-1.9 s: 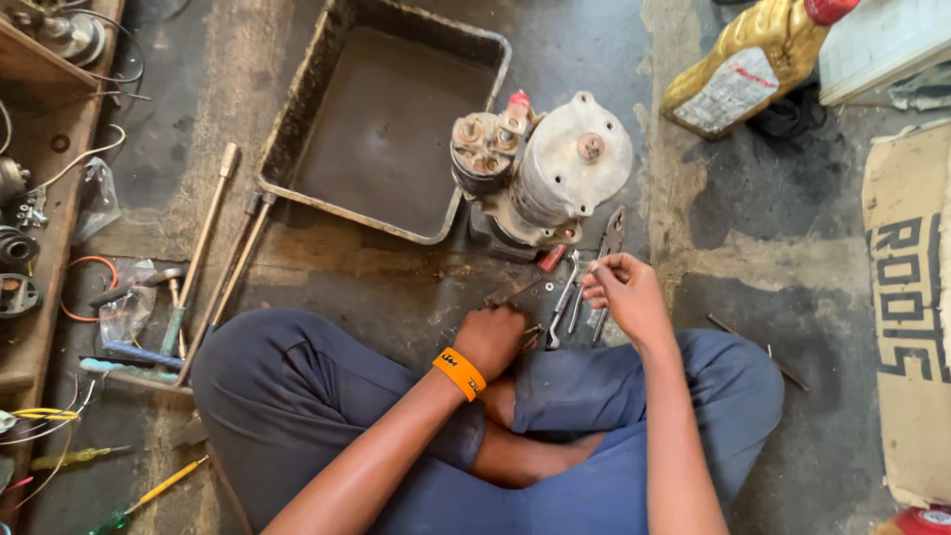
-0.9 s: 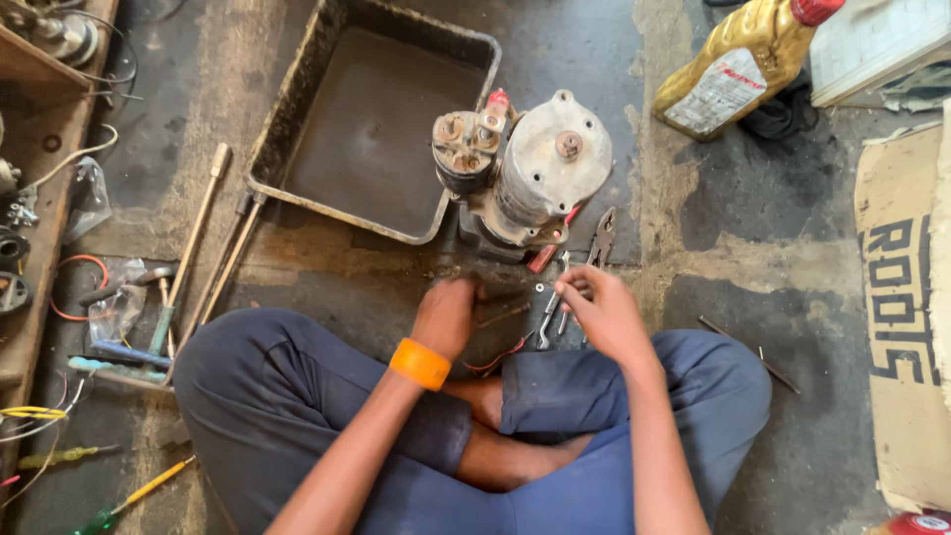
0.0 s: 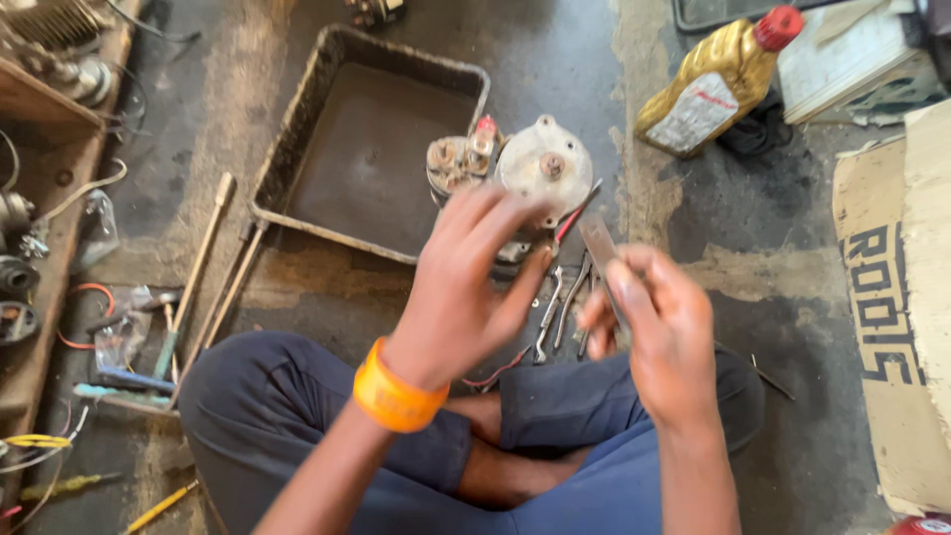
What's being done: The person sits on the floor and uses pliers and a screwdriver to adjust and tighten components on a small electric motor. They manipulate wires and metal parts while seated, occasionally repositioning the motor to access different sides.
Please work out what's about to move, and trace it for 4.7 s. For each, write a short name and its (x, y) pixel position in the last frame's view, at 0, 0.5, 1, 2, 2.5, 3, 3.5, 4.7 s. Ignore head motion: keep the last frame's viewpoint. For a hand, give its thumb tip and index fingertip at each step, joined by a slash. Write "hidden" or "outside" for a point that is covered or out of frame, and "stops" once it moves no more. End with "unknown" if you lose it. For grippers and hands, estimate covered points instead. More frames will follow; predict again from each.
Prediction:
flat metal strip with hole: (603, 257) (578, 202) (586, 233) (582, 225) (588, 226) (587, 221) (590, 225) (580, 204)
left hand: (540, 256)/(546, 205) (559, 207)/(583, 140) (548, 215)/(570, 174) (551, 209)/(562, 173) (550, 204)/(559, 188) (545, 201)/(567, 170) (543, 203)/(562, 173) (561, 200)/(584, 173)
right hand: (620, 273)/(601, 277) (589, 196)/(572, 215) (578, 184)/(558, 207) (578, 189)/(568, 211) (584, 187)/(567, 211) (584, 187)/(568, 207) (589, 186)/(570, 207) (585, 211)/(575, 236)

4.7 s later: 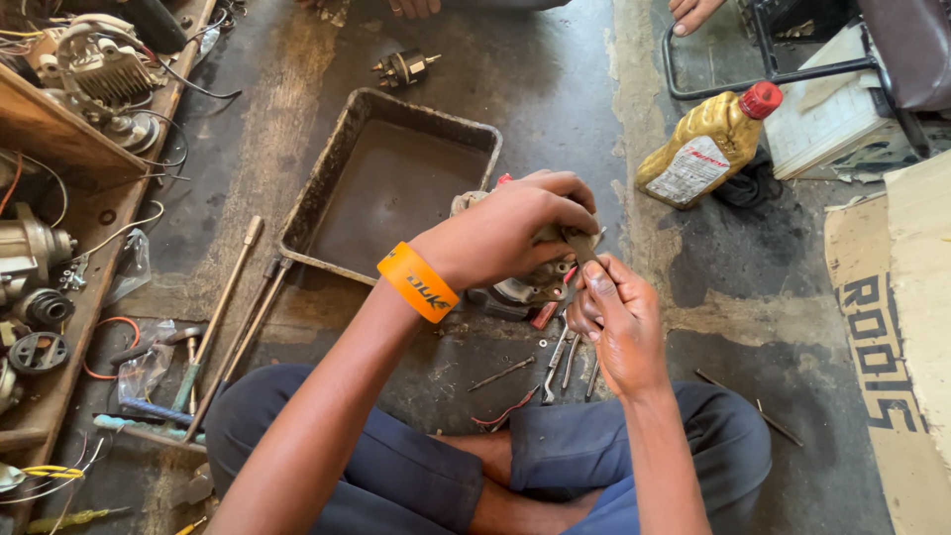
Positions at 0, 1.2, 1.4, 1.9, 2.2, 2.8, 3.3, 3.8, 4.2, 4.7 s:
flat metal strip with hole: (587, 260) (590, 253) (582, 259) (584, 254) (586, 257) (586, 257) (587, 261) (594, 275) (592, 267) (603, 284)
left hand: (570, 258)/(591, 234) (566, 245)/(584, 212) (554, 251)/(573, 221) (559, 253)/(581, 223) (565, 266)/(589, 238) (572, 270)/(591, 245) (567, 274)/(595, 246) (580, 268)/(584, 241) (576, 266)/(576, 251) (573, 264)/(577, 248)
right hand: (592, 267)/(584, 290) (599, 274)/(600, 237) (580, 273)/(588, 241) (585, 268)/(580, 248) (585, 268)/(583, 250) (587, 271)/(578, 254) (584, 273)/(580, 263) (595, 265)/(607, 260) (595, 271)/(601, 256) (691, 279)/(656, 266)

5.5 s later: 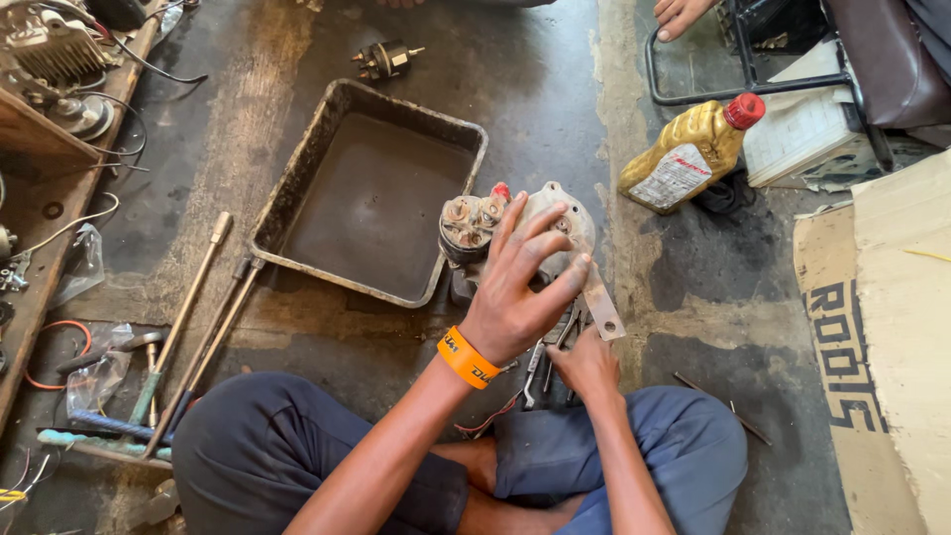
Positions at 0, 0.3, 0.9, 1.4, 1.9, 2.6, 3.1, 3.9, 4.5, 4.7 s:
steel combination pliers: (572, 327) (567, 332) (570, 334) (567, 335) (574, 333) (650, 428) (629, 397) (641, 369) (636, 365) (647, 382)
left hand: (569, 277)/(584, 263) (578, 284)/(595, 256) stops
right hand: (546, 345)/(599, 315) (543, 344)/(595, 304) (543, 342)/(591, 290) (543, 342)/(594, 311) (553, 338)/(596, 326) (613, 406)/(598, 387) (602, 391)/(592, 375) (603, 385)/(595, 367) (595, 376)/(587, 356) (600, 390)/(596, 370)

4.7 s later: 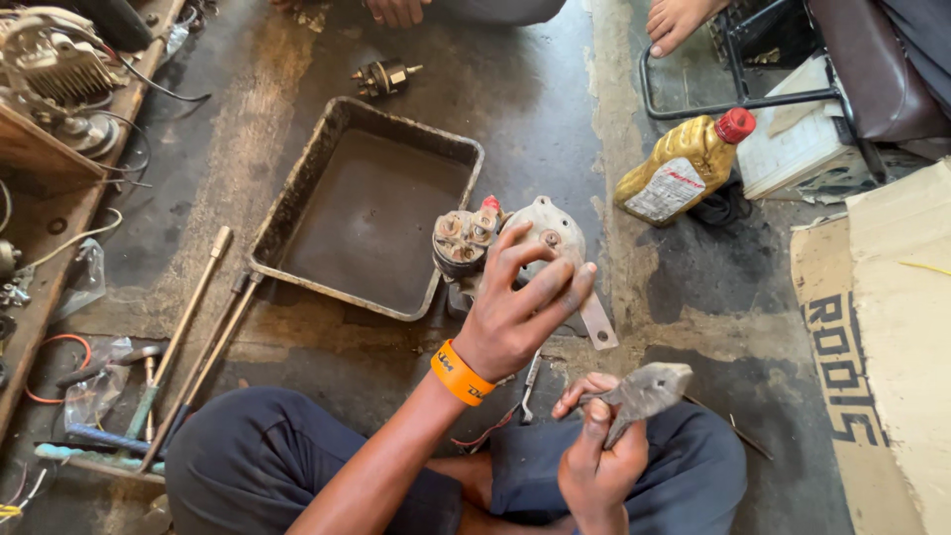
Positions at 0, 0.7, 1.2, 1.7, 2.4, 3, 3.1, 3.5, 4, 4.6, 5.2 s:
flat metal strip with hole: (596, 317) (593, 313) (593, 311) (596, 311) (596, 311) (592, 321) (593, 320) (592, 312) (594, 312) (588, 299) (578, 303)
steel combination pliers: (632, 398) (628, 403) (631, 396) (635, 394) (631, 419) (618, 373) (615, 373) (619, 369) (602, 378) (673, 272) (658, 257)
right hand: (595, 402)/(591, 382) (593, 406)/(587, 387) (596, 404)/(591, 383) (597, 407)/(593, 384) (601, 406)/(579, 389) (589, 389)/(581, 370) (587, 387)/(577, 369) (591, 387)/(580, 368) (578, 384)/(566, 367) (602, 306)/(610, 299) (592, 301)/(600, 295)

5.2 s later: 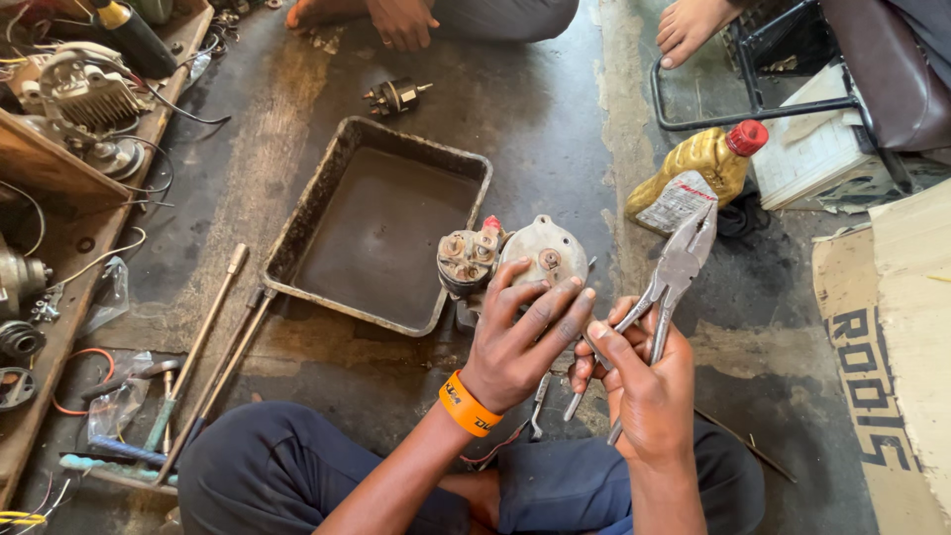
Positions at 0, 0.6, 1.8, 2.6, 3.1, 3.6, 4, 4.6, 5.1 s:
flat metal strip with hole: (585, 330) (582, 331) (601, 339) (603, 344) (604, 343) (601, 345) (612, 346) (608, 340) (587, 358)
steel combination pliers: (669, 282) (671, 280) (665, 430) (681, 413) (710, 489) (668, 427) (693, 362) (694, 333) (693, 307)
left hand: (573, 331)/(589, 294) (576, 334)/(588, 295) (570, 327)/(588, 294) (571, 333)/(589, 297) (573, 327)/(589, 294) (576, 334)/(591, 301) (578, 336)/(589, 299) (579, 339)/(586, 303) (571, 299)/(557, 254)
right hand: (601, 327)/(609, 320) (599, 328)/(611, 318) (629, 427)/(609, 423) (640, 417)/(622, 403) (667, 456)/(643, 431) (622, 417)/(617, 403) (624, 375)/(631, 345) (616, 353)/(625, 334) (664, 327)/(660, 323)

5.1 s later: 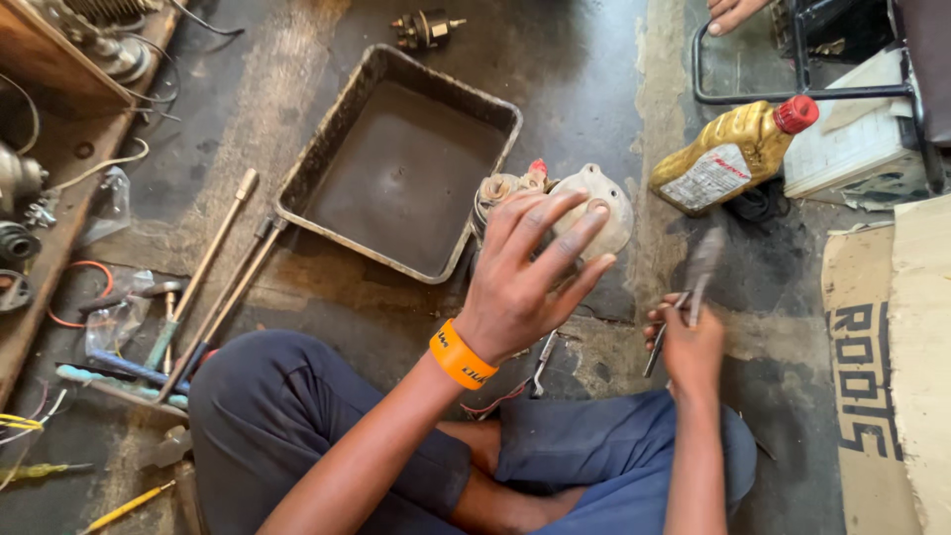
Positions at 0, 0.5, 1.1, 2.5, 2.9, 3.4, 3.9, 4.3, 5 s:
grey starter motor with solenoid: (557, 220) (553, 226) (564, 234) (567, 244) (572, 237) (566, 241) (570, 242) (576, 246) (578, 254)
flat metal strip with hole: (601, 322) (578, 339) stops
steel combination pliers: (695, 285) (707, 248) (709, 183) (736, 283) (760, 239) (704, 194) (705, 205) (732, 233) (748, 208)
left hand: (599, 260)/(595, 211) (602, 269)/(552, 179) (594, 288)/(572, 186) (555, 295)/(617, 185) (596, 288)/(567, 175) (588, 276)/(551, 185) (591, 278)/(551, 185) (603, 299)/(591, 171) (596, 284)/(623, 192)
right hand: (665, 302)/(660, 298) (708, 277)/(695, 246) (831, 169)/(698, 143) (783, 322)/(759, 319) (860, 287)/(818, 279) (824, 234)/(760, 179) (781, 208)/(763, 196) (822, 287)/(778, 273) (890, 244)/(791, 193)

